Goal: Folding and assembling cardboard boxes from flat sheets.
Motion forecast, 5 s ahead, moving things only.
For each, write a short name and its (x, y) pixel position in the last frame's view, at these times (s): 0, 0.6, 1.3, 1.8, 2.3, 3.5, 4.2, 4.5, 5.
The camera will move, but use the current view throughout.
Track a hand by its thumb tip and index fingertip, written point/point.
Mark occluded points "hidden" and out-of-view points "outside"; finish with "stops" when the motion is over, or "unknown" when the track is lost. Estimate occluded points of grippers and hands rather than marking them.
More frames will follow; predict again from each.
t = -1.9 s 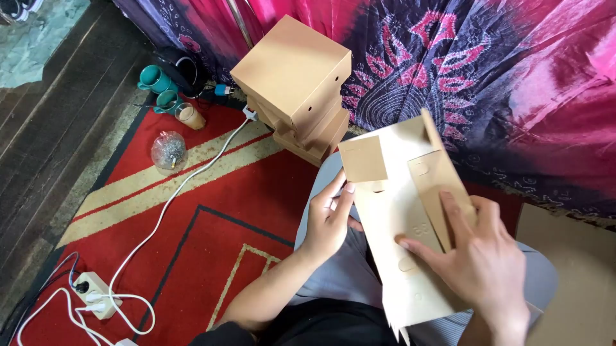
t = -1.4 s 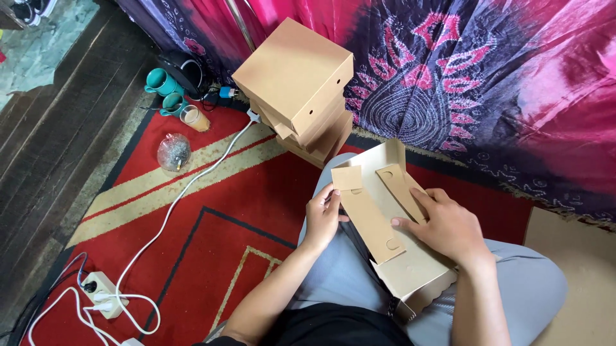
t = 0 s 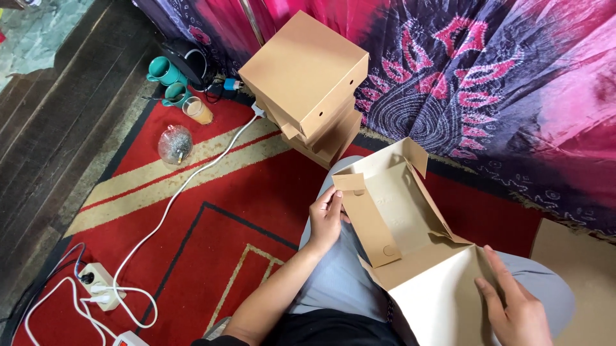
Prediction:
partly folded brown cardboard box blank: (416, 252) (407, 270) (401, 277) (402, 268) (408, 269) (407, 269) (406, 268) (407, 268) (411, 263)
left hand: (341, 195)/(349, 185) (338, 199)/(342, 188) (341, 199)/(344, 195) (348, 217)/(339, 191) (364, 231)/(345, 201) (366, 254)/(349, 223) (373, 283)/(364, 253) (368, 292)/(369, 269) (370, 301)/(376, 279)
right hand: (481, 288)/(489, 250) (480, 268)/(486, 234) (414, 178)/(403, 157) (397, 182)/(389, 169) (394, 192)/(385, 178) (398, 187)/(397, 186) (397, 186)/(398, 186) (398, 186)/(399, 187) (413, 177)/(413, 177)

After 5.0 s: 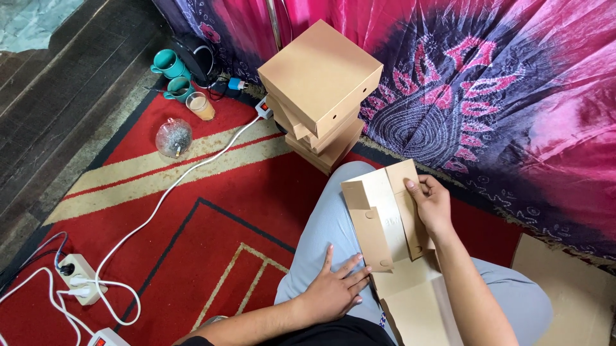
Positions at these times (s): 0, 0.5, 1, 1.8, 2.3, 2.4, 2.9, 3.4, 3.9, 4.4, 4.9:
partly folded brown cardboard box blank: (402, 263) (417, 258) (422, 244) (352, 272) (350, 271) (350, 271) (351, 269) (354, 273) (352, 271) stops
left hand: (361, 299)/(367, 278) (376, 309)/(362, 252) (395, 302)/(395, 300) (311, 250)/(304, 270) (341, 224)/(339, 193) (344, 221)/(342, 191) (360, 208)/(354, 175) (345, 236)/(348, 206) (356, 213)/(357, 183) (361, 208)/(361, 179) (365, 206)/(360, 172)
right hand: (408, 183)/(407, 183) (461, 167)/(460, 165) (494, 157)/(497, 158) (401, 209)/(396, 206) (396, 212)/(394, 209) (399, 213)/(395, 210) (404, 214)/(401, 210) stops

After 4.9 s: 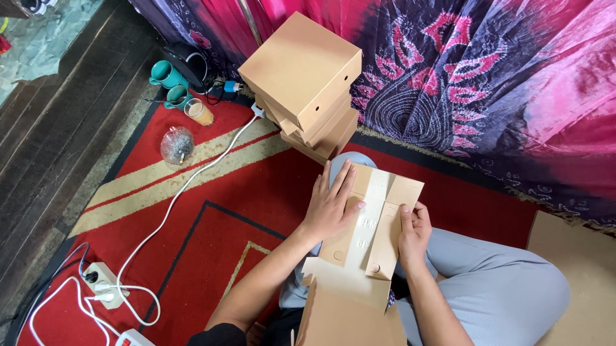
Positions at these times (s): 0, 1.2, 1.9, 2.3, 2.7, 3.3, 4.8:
left hand: (363, 203)/(355, 169) (330, 266)/(330, 237) (350, 236)/(345, 198) (351, 234)/(346, 197) (328, 260)/(336, 210) (332, 258)/(339, 189) (335, 252)/(346, 191)

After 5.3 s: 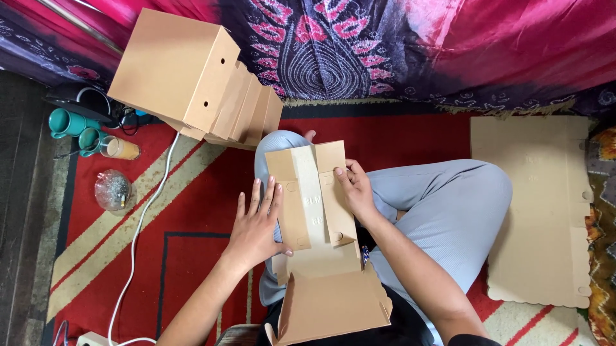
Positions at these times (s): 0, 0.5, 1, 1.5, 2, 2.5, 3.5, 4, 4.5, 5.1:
left hand: (291, 254)/(280, 187) (293, 217)/(275, 170) (286, 217)/(281, 186) (290, 254)/(280, 201) (287, 242)/(280, 200) (282, 222)/(270, 169) (277, 202)/(268, 155) (300, 212)/(274, 180) (300, 175)/(266, 143) (299, 206)/(277, 175)

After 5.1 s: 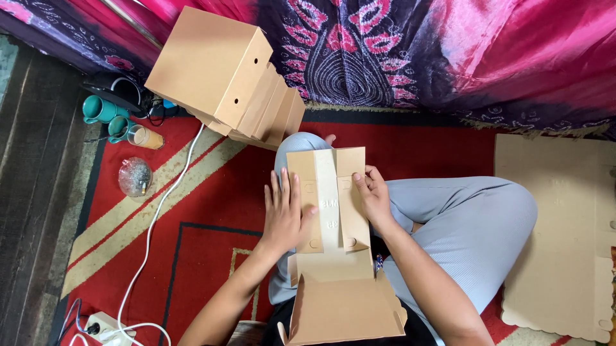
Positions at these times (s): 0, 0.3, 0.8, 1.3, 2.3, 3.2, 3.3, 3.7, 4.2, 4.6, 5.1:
left hand: (316, 207)/(297, 175) (312, 227)/(301, 192) (301, 253)/(303, 196) (304, 248)/(303, 194) (303, 224)/(295, 172) (302, 257)/(299, 180) (303, 255)/(300, 180) (297, 211)/(298, 179) (296, 202)/(286, 152) (298, 216)/(293, 187) (317, 207)/(296, 177)

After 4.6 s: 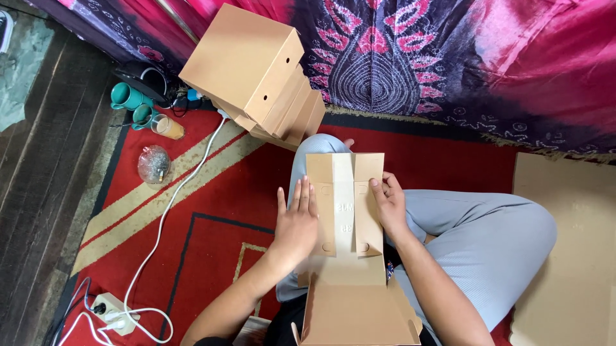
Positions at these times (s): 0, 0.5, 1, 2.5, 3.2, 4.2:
left hand: (315, 216)/(312, 187) (334, 209)/(316, 177) (332, 209)/(317, 172) (317, 261)/(315, 190) (320, 223)/(316, 186) (318, 190)/(313, 160)

